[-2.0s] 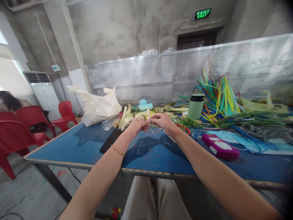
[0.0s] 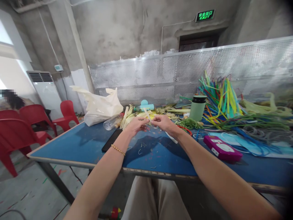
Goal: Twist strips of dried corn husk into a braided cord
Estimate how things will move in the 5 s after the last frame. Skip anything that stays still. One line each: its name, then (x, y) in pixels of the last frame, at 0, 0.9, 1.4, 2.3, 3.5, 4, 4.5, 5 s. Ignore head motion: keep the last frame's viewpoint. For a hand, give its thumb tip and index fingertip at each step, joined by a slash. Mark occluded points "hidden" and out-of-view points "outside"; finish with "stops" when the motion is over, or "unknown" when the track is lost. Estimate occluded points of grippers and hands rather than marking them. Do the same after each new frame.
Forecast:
right hand: (150, 123)/(153, 125) (156, 117)/(155, 118) (153, 121)/(152, 124) (148, 124)/(151, 130) (151, 121)/(149, 121) (151, 121)/(153, 123) stops

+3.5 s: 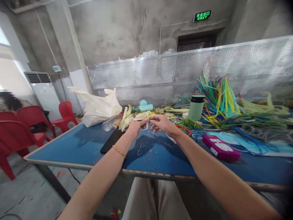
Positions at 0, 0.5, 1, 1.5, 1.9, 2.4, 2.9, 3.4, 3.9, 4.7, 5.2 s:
left hand: (150, 119)/(147, 124) (150, 118)/(148, 121) (151, 118)/(147, 121) (150, 120)/(147, 122) (152, 121)/(149, 122) (152, 120)/(150, 122) (153, 123)/(150, 125) (153, 123)/(150, 125) (154, 125)/(151, 125) (150, 119)/(145, 121) (148, 119)/(145, 122)
right hand: (150, 121)/(148, 121) (150, 121)/(152, 123) (150, 120)/(151, 122) (150, 120)/(152, 123) (150, 120)/(152, 123) (149, 118)/(155, 122) (150, 118)/(153, 122) (151, 117)/(154, 122) (150, 117)/(154, 121) (147, 123)/(150, 128) (148, 124)/(149, 127)

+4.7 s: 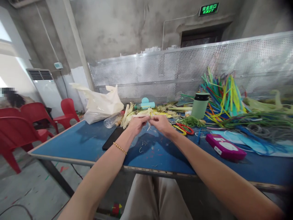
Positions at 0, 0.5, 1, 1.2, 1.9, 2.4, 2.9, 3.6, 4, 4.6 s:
pale corn husk braid: (149, 118) (148, 120) (147, 119) (147, 119) (148, 120) (147, 120) (147, 121) (151, 122) (152, 124) (152, 124)
left hand: (152, 117)/(147, 118) (150, 117)/(147, 120) (149, 117)/(145, 120) (150, 117)/(145, 119) (150, 118)/(147, 118) (150, 118)/(148, 118) (150, 118)/(147, 118) (154, 123)/(151, 124) (157, 129)/(153, 129) (158, 126)/(154, 127)
right hand: (149, 121)/(152, 126) (150, 122)/(151, 125) (149, 122)/(150, 126) (149, 123)/(150, 127) (150, 123)/(151, 128) (150, 123)/(151, 127) (150, 124)/(150, 127) (155, 114)/(156, 119) (152, 123)/(153, 124) (152, 122)/(152, 123)

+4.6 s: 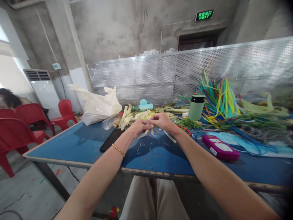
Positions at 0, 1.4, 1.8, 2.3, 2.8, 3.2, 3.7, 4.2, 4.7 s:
pale corn husk braid: (150, 125) (149, 123) (150, 123) (150, 125) (145, 120) (142, 115) (142, 104) (140, 111) (141, 112)
yellow-handled scissors: (174, 130) (174, 130) (174, 130) (174, 130) (174, 130) (174, 130) (174, 130) (174, 131) (177, 122)
left hand: (155, 127)/(151, 129) (152, 122)/(150, 125) (153, 123)/(151, 125) (152, 127)/(151, 126) unknown
right hand: (150, 123)/(150, 124) (150, 122)/(152, 126) (151, 123)/(153, 126) (151, 123)/(152, 126) (151, 125)/(151, 125) (145, 135)/(144, 136) (146, 134)/(145, 134) (176, 130)/(175, 126) (175, 121)/(175, 122)

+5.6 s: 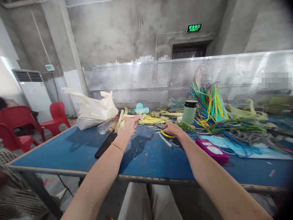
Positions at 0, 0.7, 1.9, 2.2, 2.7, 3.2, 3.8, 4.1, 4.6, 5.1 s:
pale corn husk braid: (139, 118) (148, 122) (149, 122) (149, 123) (149, 121) (149, 125) stops
left hand: (141, 116)/(139, 116) (151, 123)/(149, 123) (152, 124)/(150, 124) (152, 125)/(149, 125) (152, 125)/(150, 124) (153, 130)/(151, 130) (153, 128)/(151, 128) (152, 128)/(151, 128) (152, 131)/(151, 130) (152, 131)/(151, 131)
right hand: (165, 132)/(165, 130) (150, 120)/(152, 124) (149, 119)/(153, 122) (150, 120)/(152, 123) (151, 120)/(153, 123) (151, 120)/(150, 122) (149, 124)/(149, 125) stops

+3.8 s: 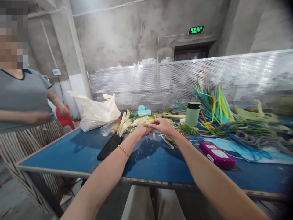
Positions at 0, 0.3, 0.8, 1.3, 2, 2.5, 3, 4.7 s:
pale corn husk braid: (151, 127) (151, 127) (151, 128) (151, 128) (148, 126) (148, 122) (149, 124) (143, 121)
left hand: (155, 130)/(153, 131) (155, 131)/(153, 130) (154, 133)/(153, 133) (154, 134)/(153, 133) (153, 126)/(151, 127) (150, 122)/(148, 123) (152, 124)/(150, 125) (146, 123)/(144, 123)
right hand: (151, 126)/(151, 127) (151, 126)/(152, 128) (151, 127)/(152, 128) (152, 127)/(152, 129) (156, 119)/(156, 121) (151, 123)/(151, 127) (151, 125)/(152, 126) (170, 130)/(168, 132)

